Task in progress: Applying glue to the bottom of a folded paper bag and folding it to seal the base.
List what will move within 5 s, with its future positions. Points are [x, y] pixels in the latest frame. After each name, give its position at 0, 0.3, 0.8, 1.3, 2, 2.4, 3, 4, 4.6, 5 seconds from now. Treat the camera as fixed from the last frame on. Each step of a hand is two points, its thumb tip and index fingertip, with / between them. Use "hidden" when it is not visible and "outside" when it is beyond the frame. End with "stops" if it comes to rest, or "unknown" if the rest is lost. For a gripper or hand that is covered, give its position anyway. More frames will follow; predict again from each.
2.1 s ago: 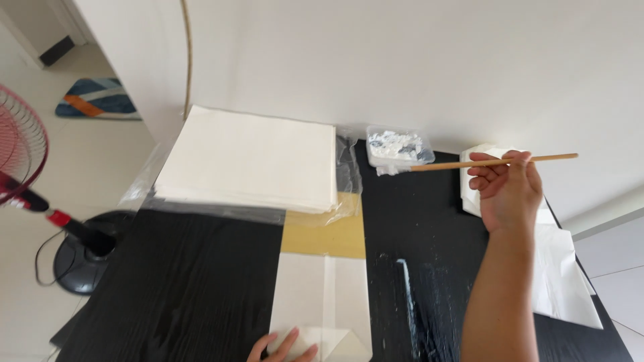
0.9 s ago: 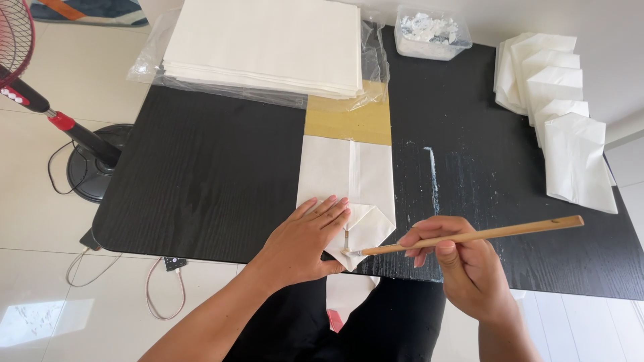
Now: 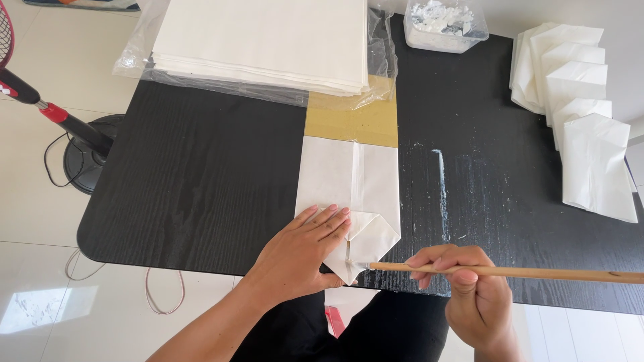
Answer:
wooden glue brush: [500, 271] [495, 276] [490, 266] [493, 279] [498, 286] [502, 292] [503, 250] [487, 237] [467, 232] [481, 233]
left hand: [345, 279]/[350, 220] [344, 279]/[350, 221] [346, 282]/[349, 220] [345, 279]/[350, 221] [345, 277]/[350, 221] [344, 282]/[351, 221] [345, 281]/[348, 217] [349, 278]/[357, 225] [340, 280]/[337, 221] [339, 277]/[336, 219]
right hand: [466, 274]/[438, 270] [483, 282]/[450, 280] [456, 271]/[428, 269] [482, 283]/[451, 285] [480, 292]/[449, 290] [515, 300]/[471, 296] [494, 242]/[484, 251] [458, 234]/[457, 242] [443, 228]/[440, 235] [447, 231]/[448, 236]

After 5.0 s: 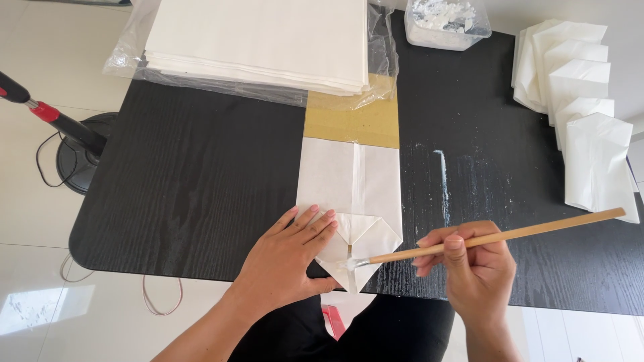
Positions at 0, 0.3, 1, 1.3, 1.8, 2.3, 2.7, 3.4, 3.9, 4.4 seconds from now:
wooden glue brush: [486, 239] [451, 234] [499, 242] [486, 245] [505, 245] [479, 325] [486, 319] [489, 334] [486, 322] [449, 331]
left hand: [339, 282]/[335, 223] [338, 283]/[336, 223] [340, 282]/[336, 222] [339, 281]/[335, 223] [341, 282]/[335, 222] [341, 283]/[335, 222] [340, 285]/[335, 222] [340, 284]/[335, 223] [341, 285]/[335, 221] [341, 297]/[334, 222]
right hand: [451, 237]/[451, 242] [419, 232]/[423, 238] [468, 236]/[461, 244] [462, 239]/[454, 246] [475, 239]/[473, 249] [466, 322]/[451, 313] [483, 316]/[468, 308] [466, 331]/[448, 326] [464, 317]/[447, 314] [434, 334]/[419, 323]

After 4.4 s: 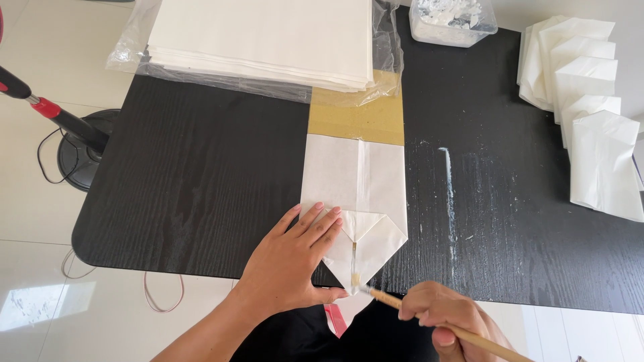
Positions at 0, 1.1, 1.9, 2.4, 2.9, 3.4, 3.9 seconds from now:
wooden glue brush: [458, 331] [468, 331] [483, 330] [480, 337] [483, 327] [499, 345] [480, 317]
right hand: [443, 334]/[427, 322] [444, 331]/[431, 325] [465, 327]/[452, 320] [434, 337]/[439, 317] [431, 327]/[434, 301] [465, 353]/[459, 324] [436, 324]/[428, 295]

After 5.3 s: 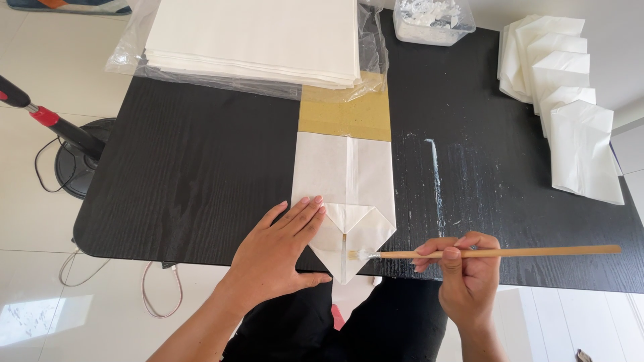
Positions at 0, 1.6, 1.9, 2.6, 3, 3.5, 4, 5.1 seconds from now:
wooden glue brush: [485, 252] [426, 325] [437, 295] [483, 272] [441, 299] [404, 338] [450, 300] outside
right hand: [452, 248]/[459, 249] [440, 342]/[433, 315] [405, 292]/[405, 280] [472, 279]/[465, 269] [421, 297]/[423, 284] [404, 339]/[400, 334] [413, 294]/[405, 285] outside/[395, 348]

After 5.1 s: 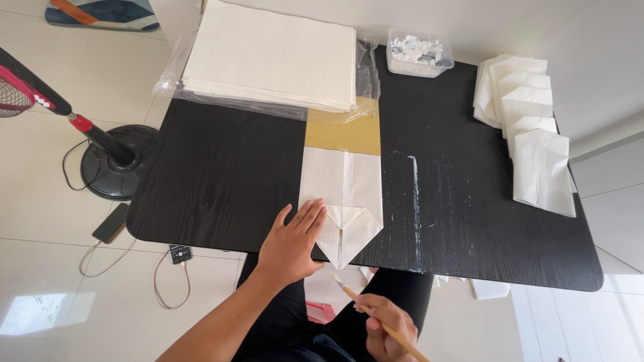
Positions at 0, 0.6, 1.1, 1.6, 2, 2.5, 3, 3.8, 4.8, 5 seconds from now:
wooden glue brush: [387, 328] [391, 307] [399, 299] [421, 257] [434, 256] [448, 258] [448, 257] [446, 257] [440, 257] [435, 259]
right hand: [371, 322]/[372, 314] [374, 302]/[375, 293] [387, 296]/[384, 290] [400, 255]/[393, 255] [414, 252]/[410, 254] [429, 253]/[425, 253] [428, 253]/[424, 254] [425, 253]/[421, 253] [419, 254]/[415, 254] [415, 256]/[411, 256]

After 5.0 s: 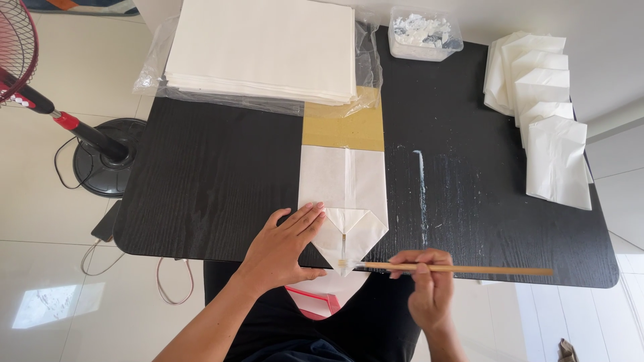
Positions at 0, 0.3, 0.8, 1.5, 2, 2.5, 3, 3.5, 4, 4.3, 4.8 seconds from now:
wooden glue brush: [446, 268] [460, 274] [458, 283] [478, 304] [515, 127] [438, 49] stops
left hand: [326, 272]/[325, 212] [325, 271]/[325, 212] [326, 272]/[324, 212] [326, 271]/[326, 212] [331, 272]/[322, 219] [324, 235]/[320, 222] [330, 258]/[323, 219] [327, 272]/[334, 228] [332, 271]/[333, 234] [336, 270]/[332, 234] [339, 246]/[327, 214]
right hand: [423, 264]/[419, 264] [435, 268]/[432, 269] [436, 277]/[431, 278] [448, 293]/[442, 291] [494, 103]/[493, 98] [425, 39]/[425, 35] [421, 120]/[433, 100] [365, 276]/[352, 232] [353, 273]/[350, 239] [353, 267]/[352, 238] [348, 248]/[365, 220]

